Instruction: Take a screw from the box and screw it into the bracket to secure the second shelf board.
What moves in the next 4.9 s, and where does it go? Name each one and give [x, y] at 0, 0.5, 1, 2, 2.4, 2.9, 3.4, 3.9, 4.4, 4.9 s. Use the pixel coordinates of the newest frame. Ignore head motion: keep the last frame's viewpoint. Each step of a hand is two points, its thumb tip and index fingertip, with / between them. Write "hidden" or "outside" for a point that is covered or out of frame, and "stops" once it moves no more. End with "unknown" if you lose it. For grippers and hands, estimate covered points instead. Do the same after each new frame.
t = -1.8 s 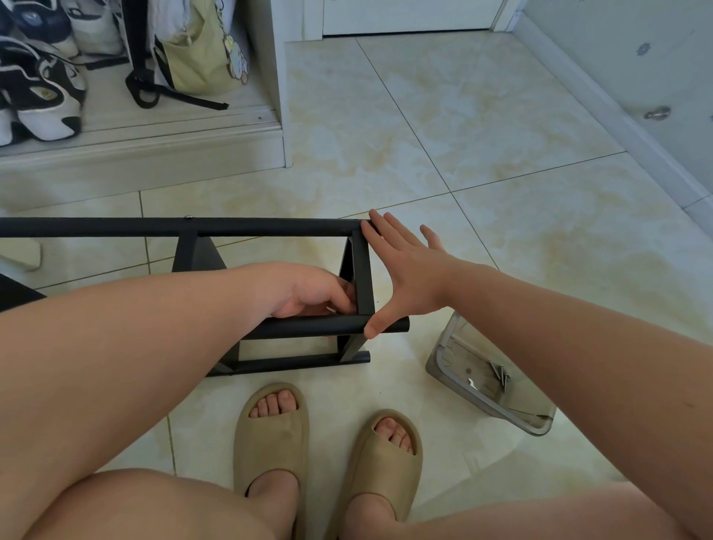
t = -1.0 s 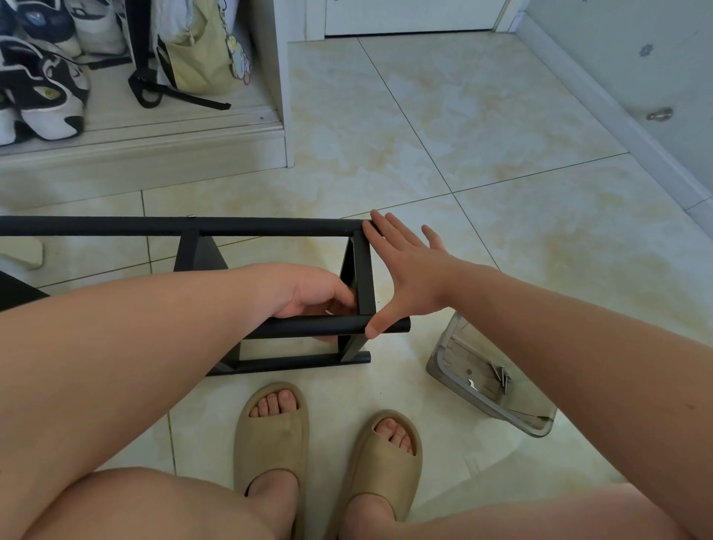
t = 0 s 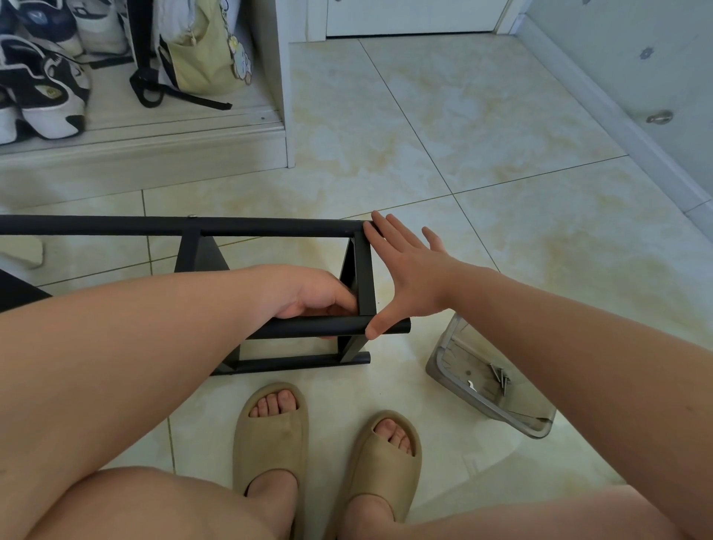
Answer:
black metal shelf rack: [202, 255] [202, 256] [202, 257] [202, 256] [202, 256] [202, 256] [201, 257] [203, 252] [210, 298] [231, 291]
small silver wrench: [328, 314] [327, 314] [328, 313] hidden hidden [333, 312] [302, 323] [267, 336] hidden hidden
left hand: [360, 315]/[363, 322] [363, 315]/[363, 322] [358, 310]/[366, 319] [356, 315]/[366, 318] [362, 314]/[363, 322] [351, 316]/[364, 318] [358, 317]/[363, 322] [320, 290]/[289, 325] [194, 340]/[169, 284] [138, 292]/[137, 281]
right hand: [363, 336]/[367, 219] [362, 337]/[367, 220] [362, 336]/[367, 220] [362, 335]/[367, 219] [363, 336]/[367, 220] [363, 335]/[366, 219] [363, 336]/[366, 219] [362, 331]/[365, 226] [287, 362]/[280, 318] [303, 281]/[305, 274]

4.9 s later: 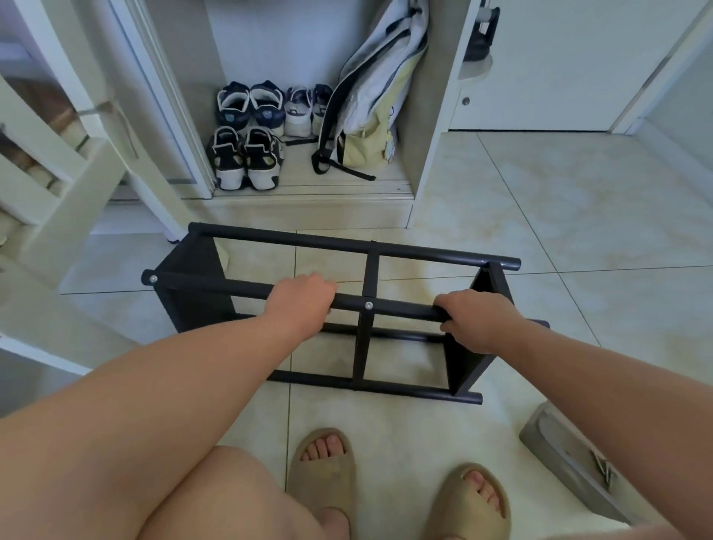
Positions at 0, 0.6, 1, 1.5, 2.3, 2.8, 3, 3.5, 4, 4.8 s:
black metal shelf rack: [365, 317] [377, 352] [364, 331] [364, 329] [355, 307] [355, 307] [355, 307] [355, 307] [355, 307] [358, 300]
left hand: [325, 301]/[325, 293] [340, 272]/[344, 264] [326, 263]/[330, 254] [373, 258]/[374, 241] [552, 413]/[542, 389] [548, 416]/[538, 414] [548, 416]/[539, 415] [550, 418]/[539, 414] [525, 359]/[525, 365] [480, 343]/[473, 356]
right hand: [442, 317]/[442, 313] [450, 276]/[443, 266] [412, 257]/[408, 249] [444, 269]/[448, 242] [593, 429]/[589, 404] [589, 479]/[582, 471] [608, 468]/[601, 456] [602, 456]/[593, 448] [579, 394]/[576, 394] [502, 369]/[501, 367]

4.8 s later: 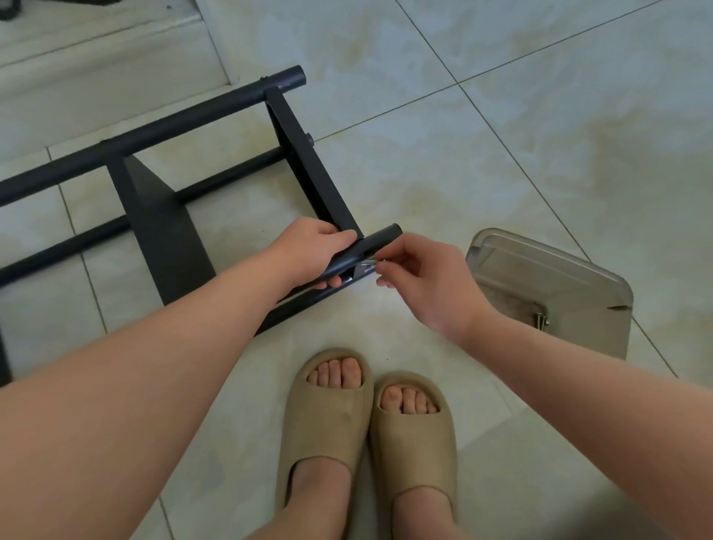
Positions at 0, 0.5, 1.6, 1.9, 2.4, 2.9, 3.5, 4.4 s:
black metal shelf rack: [165, 232] [163, 228] [164, 227] [162, 228] [161, 226] [161, 223] [161, 224] [148, 229]
silver screw: [369, 263] [370, 253] [360, 257] [358, 258] [360, 257] [361, 257] [350, 255] [335, 251]
left hand: [353, 233]/[349, 255] [355, 229]/[353, 253] [350, 229]/[351, 253] [350, 229]/[349, 254] [351, 229]/[351, 254] [353, 226]/[353, 252] [352, 228]/[346, 246] [332, 195]/[324, 201]
right hand: [386, 265]/[380, 266] [385, 262]/[380, 262] [370, 263]/[370, 260] [368, 261]/[370, 261] [364, 258]/[373, 261] [374, 260]/[374, 262] [365, 254]/[383, 237] [402, 255]/[407, 216]

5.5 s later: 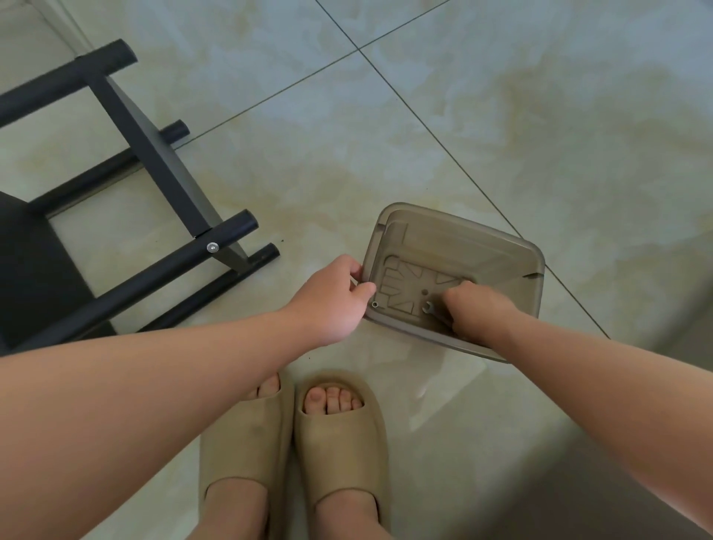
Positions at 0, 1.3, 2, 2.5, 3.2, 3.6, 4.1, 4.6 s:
black metal shelf rack: [33, 273] outside outside outside stops
left hand: [369, 280]/[363, 280] [145, 247]/[163, 232] [204, 256]/[208, 252] [215, 263]/[211, 261] [220, 260]/[236, 260] [222, 258]/[231, 263] stops
right hand: [456, 313]/[456, 312] [205, 265]/[157, 206] [198, 294]/[130, 168] [201, 292]/[123, 171] [203, 292]/[133, 175] stops

